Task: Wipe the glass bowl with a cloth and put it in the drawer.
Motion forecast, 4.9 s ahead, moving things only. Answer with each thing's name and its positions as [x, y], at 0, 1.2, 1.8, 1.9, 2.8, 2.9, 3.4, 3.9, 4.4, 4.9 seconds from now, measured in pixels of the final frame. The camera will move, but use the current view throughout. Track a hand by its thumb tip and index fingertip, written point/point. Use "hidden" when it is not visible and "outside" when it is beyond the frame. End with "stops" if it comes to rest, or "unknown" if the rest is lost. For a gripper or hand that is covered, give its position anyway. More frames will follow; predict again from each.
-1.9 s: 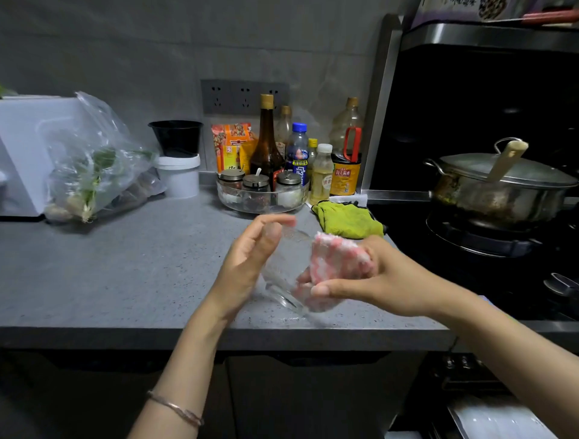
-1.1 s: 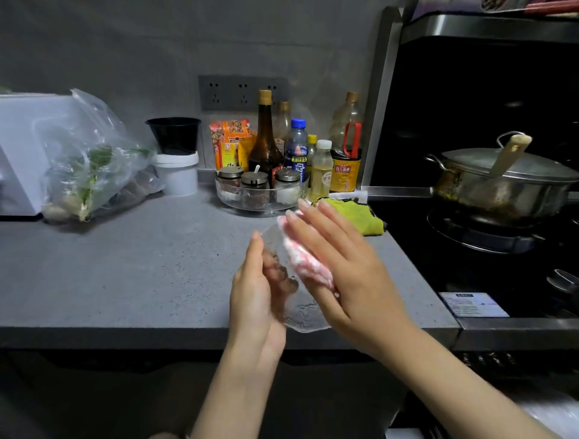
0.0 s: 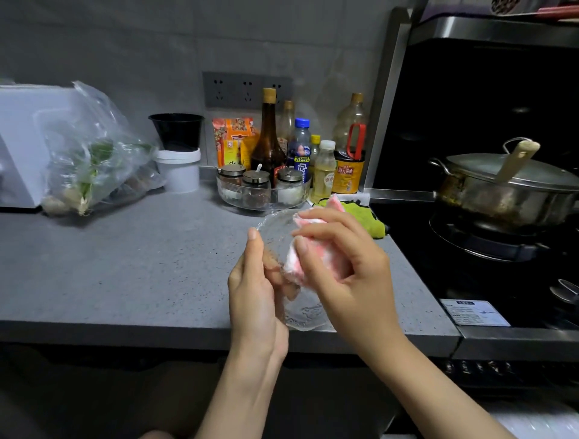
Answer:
clear glass bowl: [295, 272] [302, 279] [335, 293] [381, 306] outside outside outside outside stops
pink and white striped cloth: [317, 246] [332, 240] [393, 302] stops
steel dish rack drawer: [534, 419] [534, 419] [534, 419] [534, 419] [534, 419] [534, 419] [534, 419] [534, 419] [534, 419] outside
left hand: [254, 229]/[274, 270] [255, 239]/[263, 276] [308, 253]/[300, 287] [358, 265]/[340, 295] outside outside outside outside outside outside
right hand: [299, 240]/[293, 234] [327, 223]/[313, 217] [396, 280]/[389, 263] [435, 271]/[416, 256] outside outside outside outside outside outside

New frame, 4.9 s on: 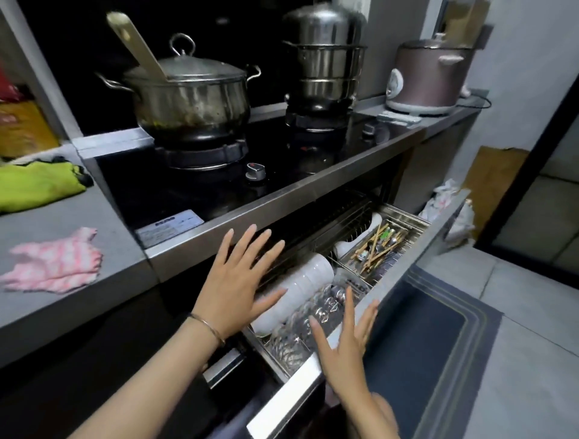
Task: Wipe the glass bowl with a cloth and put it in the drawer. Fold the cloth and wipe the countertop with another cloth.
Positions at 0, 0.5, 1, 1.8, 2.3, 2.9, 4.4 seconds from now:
pink and white striped cloth: [56, 263] [56, 263] [56, 263] [56, 263] [66, 266] [4, 267] outside
steel dish rack drawer: [337, 290] [330, 288] [323, 264] [234, 263] stops
left hand: [285, 287]/[278, 246] [230, 284]/[201, 237] [229, 282]/[201, 232] [224, 286]/[202, 234] [37, 267]/[54, 254] outside outside
right hand: [306, 321]/[346, 285] [277, 322]/[320, 288] [255, 287]/[288, 257] [241, 273]/[262, 238] [101, 249]/[97, 242] outside outside

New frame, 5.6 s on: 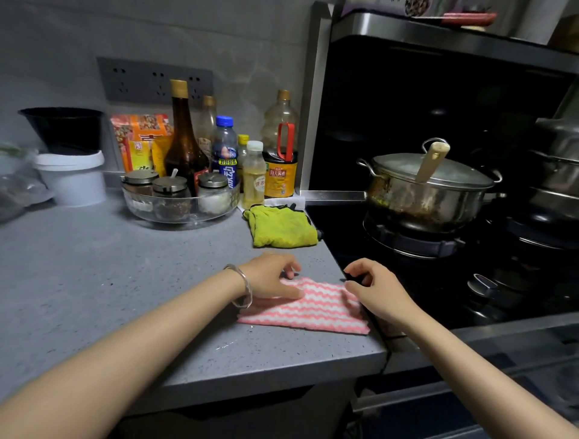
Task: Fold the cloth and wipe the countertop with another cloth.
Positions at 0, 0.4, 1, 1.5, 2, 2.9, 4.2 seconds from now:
pink and white striped cloth: [308, 307] [300, 290] [299, 252] [300, 260] [309, 287] [312, 301] [314, 311]
left hand: [304, 291]/[300, 271] [318, 265]/[306, 264] [290, 221]/[290, 207] [283, 244]/[285, 240] [294, 263]/[291, 274] [298, 298]/[301, 290] [306, 304]/[293, 298]
right hand: [347, 283]/[344, 271] [357, 271]/[371, 282] [330, 224]/[328, 223] [326, 243]/[328, 232] [330, 265]/[331, 267] [337, 304]/[345, 315] [326, 306]/[329, 298]

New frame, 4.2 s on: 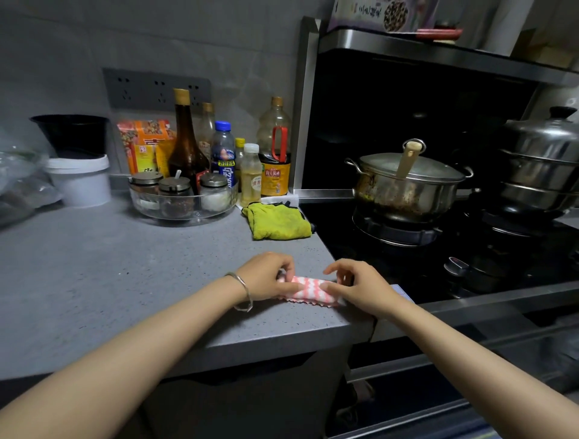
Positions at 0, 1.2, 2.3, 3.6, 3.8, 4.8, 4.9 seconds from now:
pink and white striped cloth: [309, 291] [95, 220] [92, 224] stops
yellow-green cloth with black trim: [279, 221] [279, 221] [277, 219] outside [8, 297] [3, 344] [51, 330]
left hand: [303, 284]/[291, 279] [65, 221]/[68, 224] [169, 208]/[175, 202] outside outside outside outside
right hand: [320, 285]/[323, 278] [112, 217]/[115, 218] [242, 216]/[264, 205] outside outside outside outside/[17, 311]

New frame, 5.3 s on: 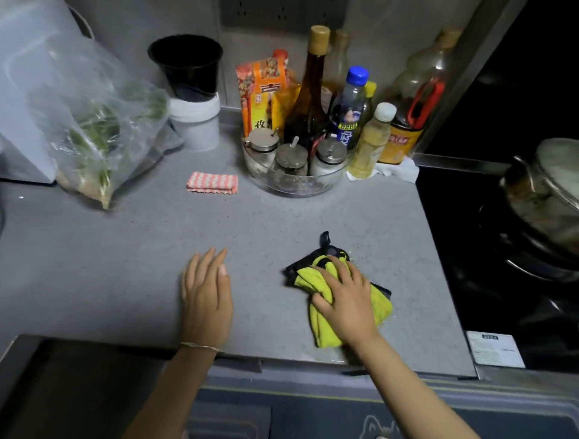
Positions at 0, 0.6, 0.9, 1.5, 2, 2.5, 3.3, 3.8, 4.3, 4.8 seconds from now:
yellow-green cloth with black trim: [340, 297] [290, 303] [310, 322] [457, 302] [337, 318] [477, 295] [464, 252] [265, 255] [307, 239] [318, 297]
left hand: [219, 267]/[222, 251] [225, 288]/[226, 271] [240, 288]/[240, 271] [290, 277]/[286, 258] [284, 274]/[280, 256] [316, 254]/[305, 239] [257, 234]/[247, 228] [208, 242]/[201, 239] [145, 283]/[137, 280] [213, 284]/[210, 276]
right hand: [314, 293]/[316, 270] [259, 296]/[271, 283] [282, 325]/[287, 298] [436, 280]/[439, 273] [316, 318]/[316, 295] [462, 266]/[476, 265] [449, 231]/[466, 227] [244, 265]/[238, 243] [274, 226]/[286, 215] [291, 296]/[296, 272]

